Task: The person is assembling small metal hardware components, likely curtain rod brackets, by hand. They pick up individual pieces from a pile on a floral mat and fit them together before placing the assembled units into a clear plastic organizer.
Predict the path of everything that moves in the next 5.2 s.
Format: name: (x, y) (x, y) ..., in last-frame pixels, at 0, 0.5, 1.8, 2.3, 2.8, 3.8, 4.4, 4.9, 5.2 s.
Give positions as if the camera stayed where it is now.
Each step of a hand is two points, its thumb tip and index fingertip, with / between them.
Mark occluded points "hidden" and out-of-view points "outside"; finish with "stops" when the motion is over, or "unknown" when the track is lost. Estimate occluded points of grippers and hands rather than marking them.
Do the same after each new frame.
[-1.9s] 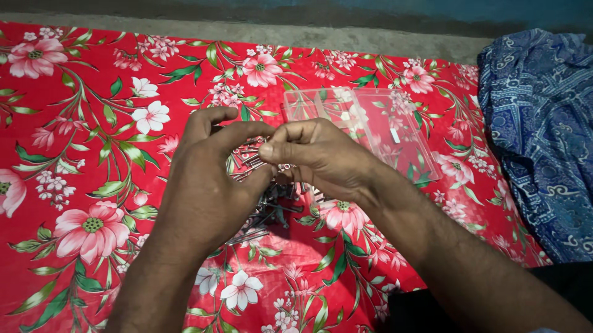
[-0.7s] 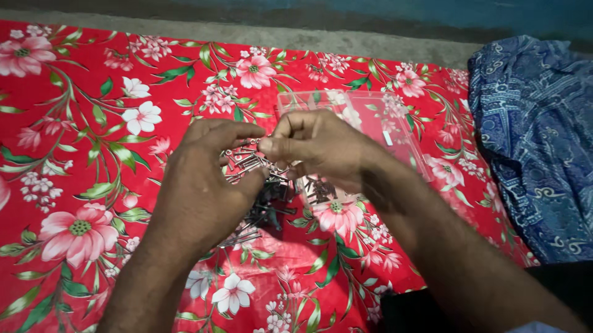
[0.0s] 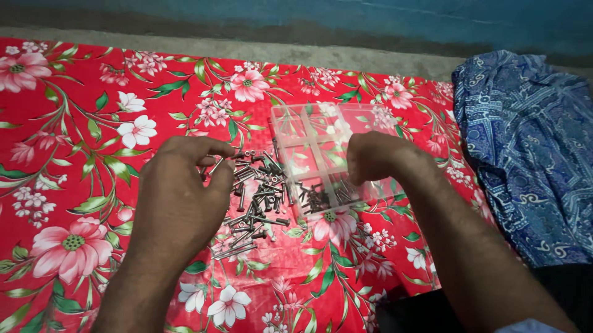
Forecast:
left hand: (226, 165)/(226, 153) (218, 161)/(222, 151) (226, 166)/(228, 155) (227, 167)/(230, 158) (229, 167)/(230, 158) (265, 172)/(257, 118) (261, 172)/(250, 133) stops
right hand: (361, 180)/(363, 177) (297, 177)/(281, 181) (288, 201)/(278, 203) (286, 201)/(273, 196) (279, 213)/(266, 201) (274, 153)/(266, 153) (274, 143)/(264, 150) (267, 148)/(268, 153) (267, 152)/(270, 156)

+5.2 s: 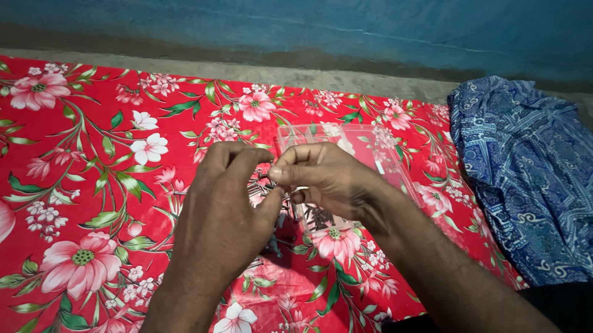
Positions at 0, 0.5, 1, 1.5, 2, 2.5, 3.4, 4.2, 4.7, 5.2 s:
silver flat-head screw: (272, 174) (272, 167) (270, 171) (272, 167) (272, 167) (271, 171) (276, 166) (274, 166) (277, 165) (282, 158)
left hand: (277, 191)/(266, 155) (274, 187)/(261, 153) (264, 186)/(258, 171) (267, 183)/(259, 171) (265, 184)/(256, 174) (267, 173)/(266, 164) (267, 175)/(263, 168) (271, 181)/(257, 170) (271, 179)/(259, 173) (276, 183)/(269, 171)
right hand: (278, 170)/(280, 174) (277, 168)/(274, 170) (272, 185)/(272, 174) (269, 181)/(276, 173) (272, 175)/(273, 166) (274, 177)/(261, 172) (282, 171)/(277, 162) (276, 177)/(271, 168) (290, 162)/(271, 162) (281, 164)/(284, 164)

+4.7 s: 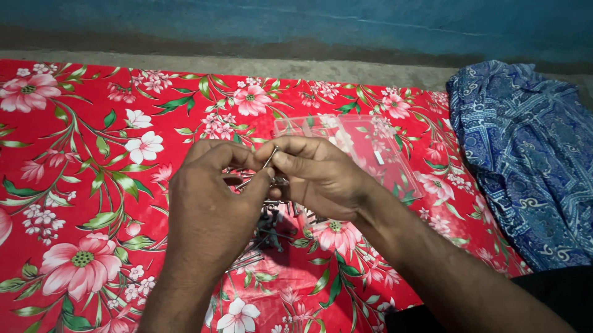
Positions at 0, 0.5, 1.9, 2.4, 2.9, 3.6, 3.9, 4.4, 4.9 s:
left hand: (264, 173)/(252, 167) (269, 176)/(263, 164) (204, 163)/(200, 157) (204, 163)/(202, 157) (202, 165)/(200, 158) (202, 167)/(204, 160) (206, 168)/(205, 162) (210, 170)/(211, 163) (215, 174)/(216, 167)
right hand: (283, 155)/(264, 155) (274, 157)/(277, 157) (296, 186)/(285, 186) (282, 227)/(257, 227) (272, 233)/(259, 209) (307, 186)/(281, 175) (283, 206)/(259, 199) (267, 207)/(257, 198) (266, 204)/(260, 202)

